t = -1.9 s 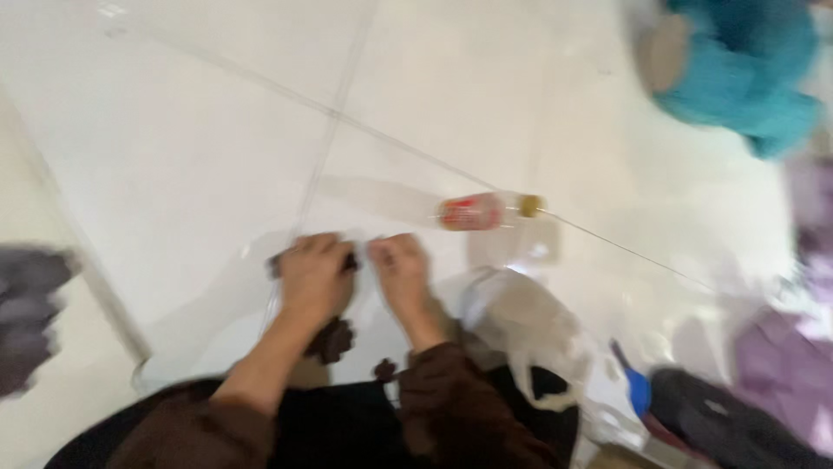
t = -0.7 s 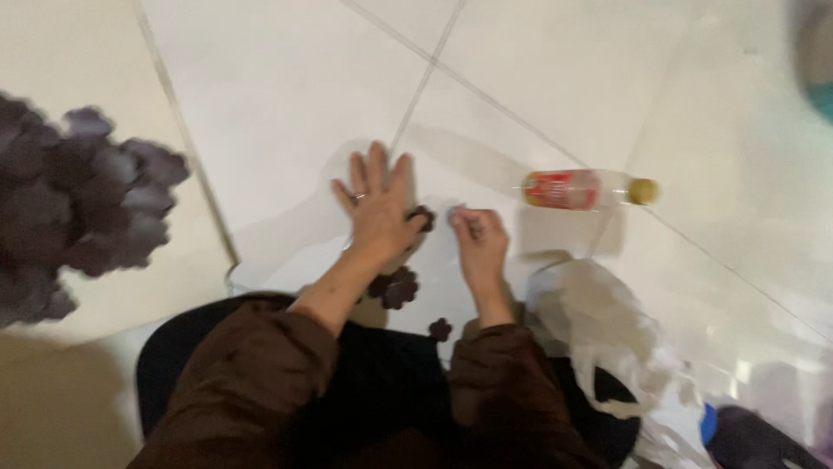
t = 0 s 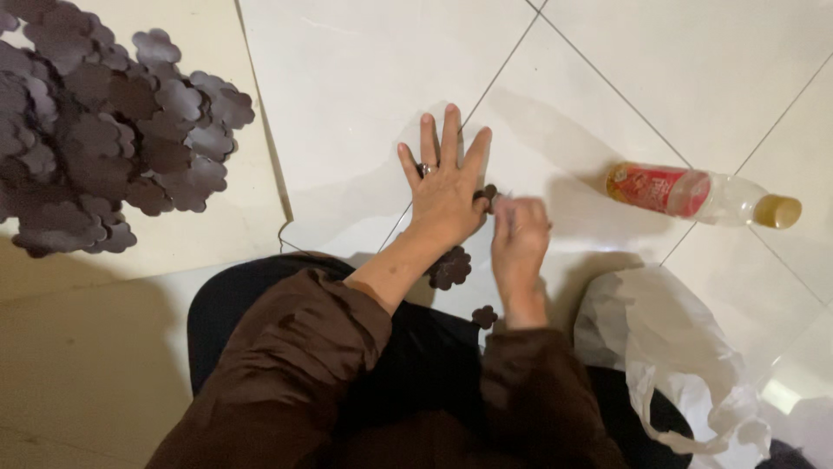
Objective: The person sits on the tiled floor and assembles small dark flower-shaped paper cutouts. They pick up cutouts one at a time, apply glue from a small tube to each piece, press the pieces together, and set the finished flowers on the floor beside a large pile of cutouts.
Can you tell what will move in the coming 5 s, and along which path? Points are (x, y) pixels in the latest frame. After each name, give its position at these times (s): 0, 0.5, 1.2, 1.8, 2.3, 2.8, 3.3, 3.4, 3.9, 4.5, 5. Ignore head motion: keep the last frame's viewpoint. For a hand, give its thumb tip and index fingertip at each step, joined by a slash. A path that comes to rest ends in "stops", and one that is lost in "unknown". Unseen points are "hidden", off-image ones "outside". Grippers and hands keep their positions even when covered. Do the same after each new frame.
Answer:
small dark flower cutout: (487, 198) (489, 197) (478, 174) (488, 154) (475, 171) (477, 178) (479, 181) (480, 181) (475, 176) stops
small pale glue applicator: (504, 205) (513, 198) (502, 182) (509, 163) (488, 181) (491, 176) (489, 172) (494, 166) (487, 174) (488, 173) (485, 159)
left hand: (481, 204)/(484, 132) (484, 203)/(490, 138) (494, 175)/(498, 87) (511, 158)/(517, 62) (481, 176)/(477, 96) (472, 181)/(479, 119) (476, 177)/(471, 173) (472, 178)/(471, 174) (472, 174)/(467, 169) (466, 174)/(468, 162) (463, 173)/(461, 156)
right hand: (499, 205)/(501, 204) (503, 202)/(505, 198) (499, 152)/(500, 149) (502, 123)/(507, 124) (484, 171)/(478, 164) (489, 179)/(492, 176) (491, 173)/(495, 170) (492, 169)/(496, 165) (483, 170)/(487, 170) (484, 171)/(485, 170) (481, 159)/(484, 157)

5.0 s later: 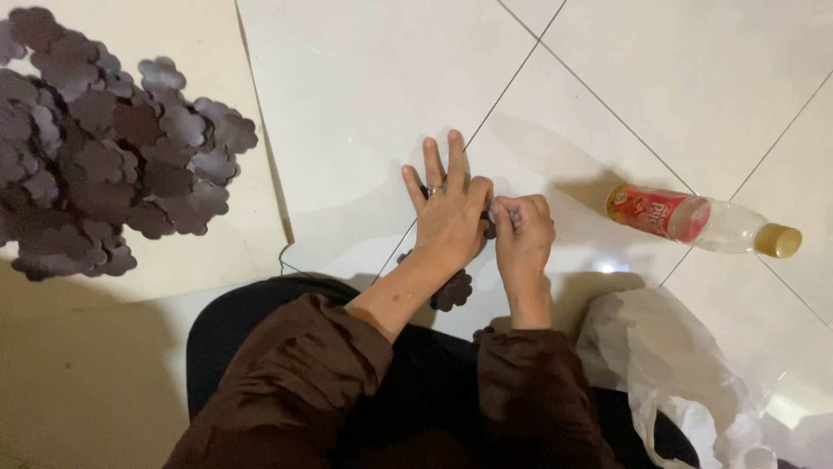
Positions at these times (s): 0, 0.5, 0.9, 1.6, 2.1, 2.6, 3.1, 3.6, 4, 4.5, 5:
small pale glue applicator: (501, 208) (499, 215) (522, 210) (510, 225) (539, 220) (496, 226) (493, 231) (492, 229) (516, 228) (493, 233) (496, 236)
left hand: (480, 221)/(478, 206) (482, 204)/(478, 197) (478, 223)/(477, 216) (483, 225)/(493, 217) (478, 226)/(479, 221) (478, 220)/(475, 216) (476, 215)/(475, 217) (477, 216)/(466, 222) (481, 212)/(469, 214) stops
right hand: (497, 208)/(500, 206) (496, 206)/(499, 208) (511, 216)/(521, 207) (500, 217)/(507, 219) (539, 219)/(547, 221) (491, 225)/(500, 227) (488, 228)/(493, 233) (488, 229)/(492, 229) (508, 224)/(514, 226) (487, 232)/(492, 233) (488, 232)/(494, 235)

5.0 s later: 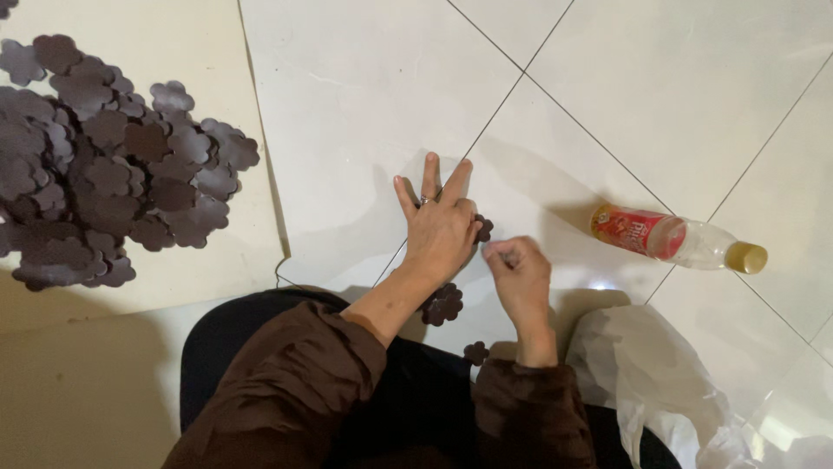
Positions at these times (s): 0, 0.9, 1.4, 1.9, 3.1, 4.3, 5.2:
small pale glue applicator: (492, 250) (488, 252) (485, 244) (532, 232) (498, 219) (496, 232) (497, 231)
right hand: (484, 246)/(490, 249) (485, 251)/(490, 252) (480, 246)/(488, 249) (533, 234)/(539, 234) (493, 216)/(499, 219) (489, 224)/(492, 225) (485, 219)/(489, 220)

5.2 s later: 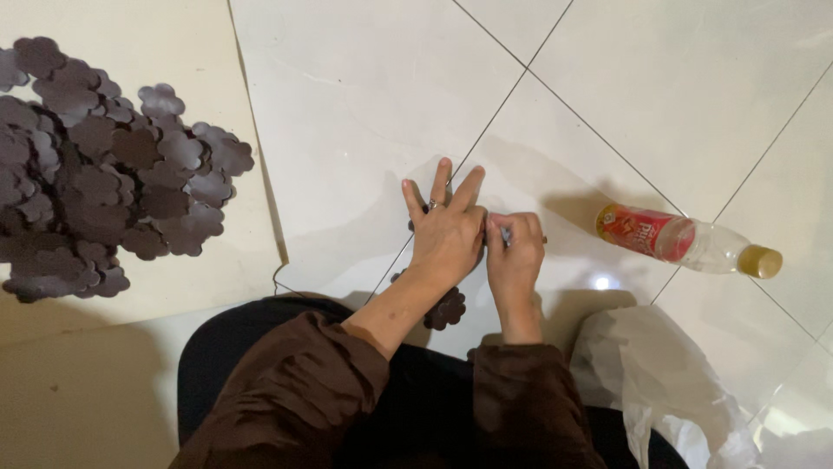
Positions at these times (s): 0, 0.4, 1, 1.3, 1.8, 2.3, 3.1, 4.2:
right hand: (490, 219)/(494, 219) (494, 215)/(499, 217) (493, 221)/(500, 217) (498, 222)/(503, 222) (498, 225)/(503, 226) (500, 227)/(502, 227) stops

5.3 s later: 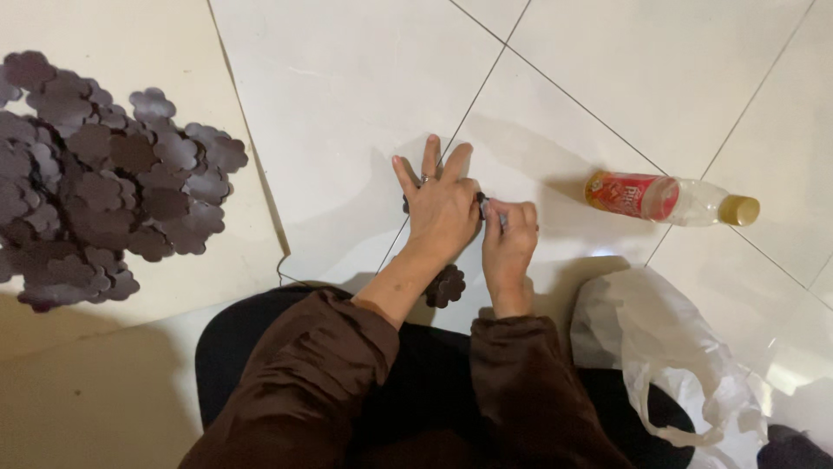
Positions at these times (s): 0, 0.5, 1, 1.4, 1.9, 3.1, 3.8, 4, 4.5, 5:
small pale glue applicator: (489, 210) (496, 218) (506, 201) (503, 212) (502, 207) (492, 206) (519, 203) (494, 211) (509, 195) (495, 214)
right hand: (488, 209)/(492, 209) (493, 207)/(496, 207) (493, 197)/(499, 203) (494, 199)/(499, 202) (495, 197)/(500, 200) (484, 208)/(487, 210) (516, 202)/(519, 204) (493, 209)/(499, 201) (502, 197)/(505, 198) (493, 208)/(495, 210)

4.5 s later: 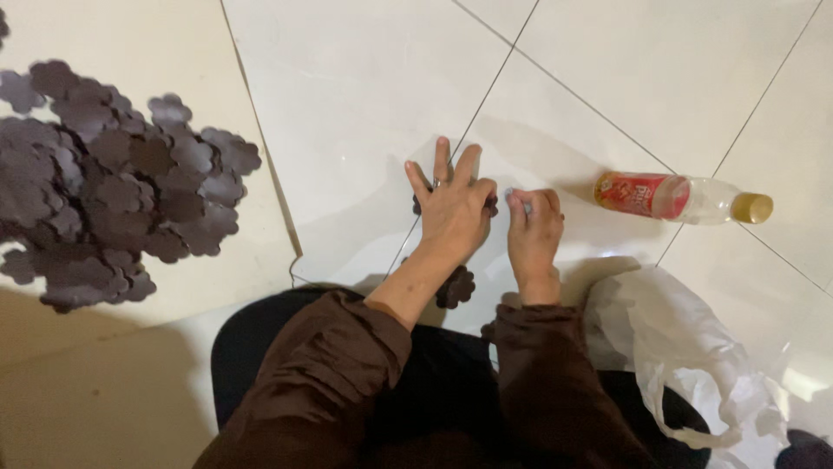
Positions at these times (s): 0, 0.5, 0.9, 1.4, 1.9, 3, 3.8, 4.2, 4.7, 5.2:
small pale glue applicator: (517, 199) (503, 219) (506, 203) (499, 209) (503, 218) (483, 207) (485, 191) (499, 186) (493, 195) (488, 206)
left hand: (485, 204)/(484, 209) (485, 203)/(487, 207) (482, 201)/(484, 204) (480, 199)/(480, 197) (476, 207)/(479, 202) (465, 203)/(478, 148) stops
right hand: (509, 202)/(513, 203) (500, 213)/(502, 214) (498, 209)/(502, 209) (496, 205)/(501, 205) (499, 214)/(500, 212) (483, 201)/(486, 200) (485, 193)/(489, 191) (494, 185)/(495, 187) (488, 190)/(494, 194) (484, 200)/(487, 200)

